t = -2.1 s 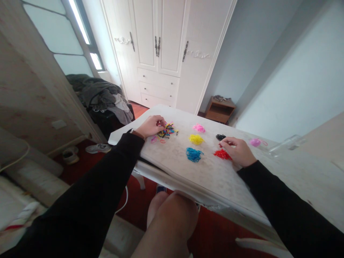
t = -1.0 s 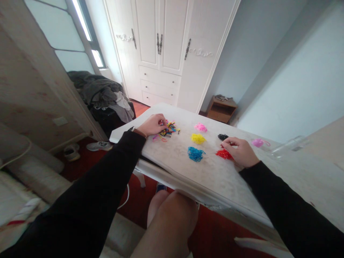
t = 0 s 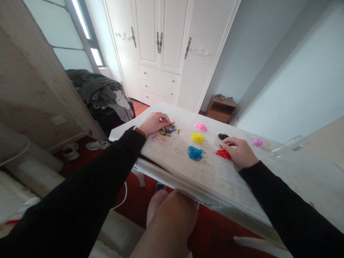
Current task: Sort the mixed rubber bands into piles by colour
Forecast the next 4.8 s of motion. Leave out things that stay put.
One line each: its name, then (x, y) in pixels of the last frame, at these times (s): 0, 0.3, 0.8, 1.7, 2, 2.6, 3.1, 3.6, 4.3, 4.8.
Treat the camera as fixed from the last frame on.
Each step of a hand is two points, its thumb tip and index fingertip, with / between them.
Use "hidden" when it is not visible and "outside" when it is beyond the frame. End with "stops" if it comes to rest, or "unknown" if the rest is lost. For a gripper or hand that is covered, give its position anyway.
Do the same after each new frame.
pink rubber band: hidden hidden hidden hidden (164, 119) (195, 146) (197, 148) (199, 148) (198, 149) (200, 139)
left hand: (170, 124)/(169, 125) (169, 126)/(169, 125) (168, 122)/(167, 121) (165, 123)/(165, 122) (166, 119)/(164, 118) (194, 146)/(195, 147) (195, 146)/(197, 148) (197, 149)/(199, 149) (197, 149)/(199, 153) (196, 146)/(197, 150)
right hand: (221, 144)/(221, 148) (221, 144)/(220, 148) (220, 144)/(220, 148) (221, 144)/(220, 148) (221, 144)/(220, 147) (222, 144)/(220, 147) (216, 148)/(215, 151) (206, 160)/(199, 154) (207, 160)/(199, 155) (234, 134)/(231, 136)

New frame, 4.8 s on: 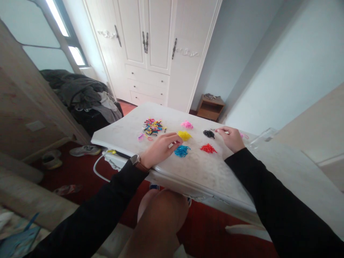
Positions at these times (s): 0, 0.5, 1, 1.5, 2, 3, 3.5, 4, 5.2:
pink rubber band: (184, 136) (185, 128) (187, 121) (189, 123) hidden hidden hidden hidden hidden
black rubber band: hidden hidden hidden hidden hidden hidden (169, 119) (176, 122) (187, 121)
pink rubber band: hidden hidden hidden hidden hidden hidden (168, 117) (176, 119) (186, 124)
left hand: (180, 143)/(181, 147) (179, 143)/(181, 147) (185, 122)/(186, 121) (187, 123)/(189, 121) (161, 119)/(165, 117) (158, 120)/(160, 116) (170, 116)/(167, 114) (177, 124)/(173, 120) (187, 121)/(184, 120)
right hand: (217, 130)/(214, 132) (215, 132)/(213, 134) (215, 132)/(214, 134) (213, 132)/(212, 135) (213, 133)/(212, 136) (212, 133)/(210, 137) (211, 133)/(209, 137) (206, 135)/(206, 139) (207, 137)/(206, 141)

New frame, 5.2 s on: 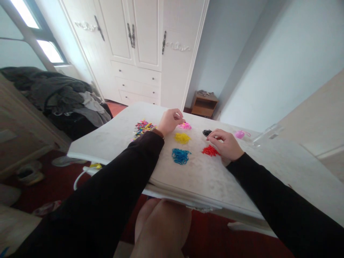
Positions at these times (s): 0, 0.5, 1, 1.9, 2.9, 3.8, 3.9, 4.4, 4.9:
black rubber band: (184, 121) (185, 122) (188, 122) (189, 134) (189, 136) (191, 134) (191, 135) (193, 138) (209, 128)
left hand: (185, 121)/(182, 120) (184, 122)/(181, 119) (187, 122)/(185, 118) (192, 135)/(190, 128) (192, 136)/(191, 131) (195, 135)/(193, 129) (195, 136)/(193, 129) (196, 138)/(194, 130) (197, 128)/(192, 127)
right hand: (209, 138)/(208, 142) (208, 139)/(207, 143) (207, 139)/(207, 143) (207, 140)/(206, 144) (206, 140)/(206, 145) (204, 146)/(199, 144) (202, 148)/(197, 144) (200, 151)/(193, 143) (213, 133)/(208, 132)

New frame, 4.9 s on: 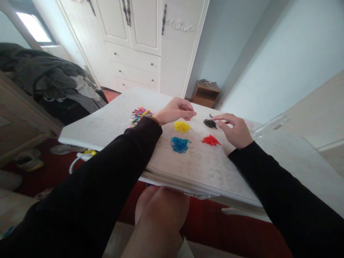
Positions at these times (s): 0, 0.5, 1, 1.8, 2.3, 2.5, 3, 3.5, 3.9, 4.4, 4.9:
black rubber band: (211, 116) (217, 119) (218, 123) hidden hidden hidden hidden hidden hidden hidden hidden
left hand: (199, 116)/(193, 115) (197, 111)/(191, 112) (195, 111)/(191, 113) (135, 94)/(136, 94) (136, 107)/(141, 104) (136, 106)/(143, 105) (140, 108)/(141, 109) (136, 106)/(138, 109) (134, 104)/(134, 105) (136, 101)/(139, 103) (144, 102)/(144, 104)
right hand: (215, 122)/(210, 121) (220, 120)/(217, 123) (220, 121)/(218, 126) (218, 122)/(217, 125) (217, 123)/(216, 126) (216, 123)/(216, 126) (215, 124)/(214, 127) stops

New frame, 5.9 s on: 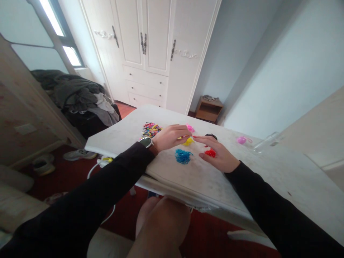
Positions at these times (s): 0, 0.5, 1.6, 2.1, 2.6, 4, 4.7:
red rubber band: (192, 135) (192, 137) (211, 148) hidden hidden hidden hidden
blue rubber band: hidden hidden hidden hidden (190, 136) (188, 154) hidden
left hand: (189, 137)/(191, 138) (190, 138)/(192, 140) (186, 134)/(187, 137) (188, 134)/(188, 138) (188, 137)/(189, 140) (183, 131)/(186, 135) (185, 135)/(187, 139)
right hand: (198, 153)/(191, 139) (198, 153)/(192, 138) (213, 148)/(213, 150) (204, 150)/(201, 146) (196, 155)/(189, 142) (194, 161)/(188, 157) (195, 160)/(190, 160)

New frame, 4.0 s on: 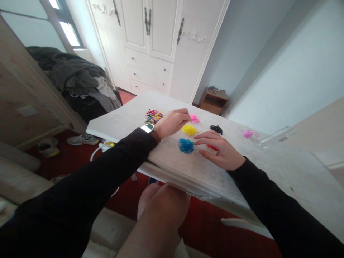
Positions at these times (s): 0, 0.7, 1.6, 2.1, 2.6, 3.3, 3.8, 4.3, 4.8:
pink rubber band: hidden hidden (193, 120) (192, 121) (198, 126) (198, 120) hidden hidden hidden
left hand: (188, 120)/(191, 124) (190, 124)/(192, 128) (188, 123)/(191, 126) (189, 122)/(190, 126) (195, 126)/(194, 129) (181, 108)/(182, 109) (173, 105)/(173, 107) (149, 106)/(148, 107) (159, 119)/(164, 118)
right hand: (199, 150)/(192, 147) (199, 150)/(194, 149) (199, 150)/(194, 150) (199, 149)/(194, 150) (200, 143)/(194, 135) (199, 127)/(197, 124) (205, 118)/(205, 120) (229, 122)/(226, 123) (224, 124)/(222, 125)

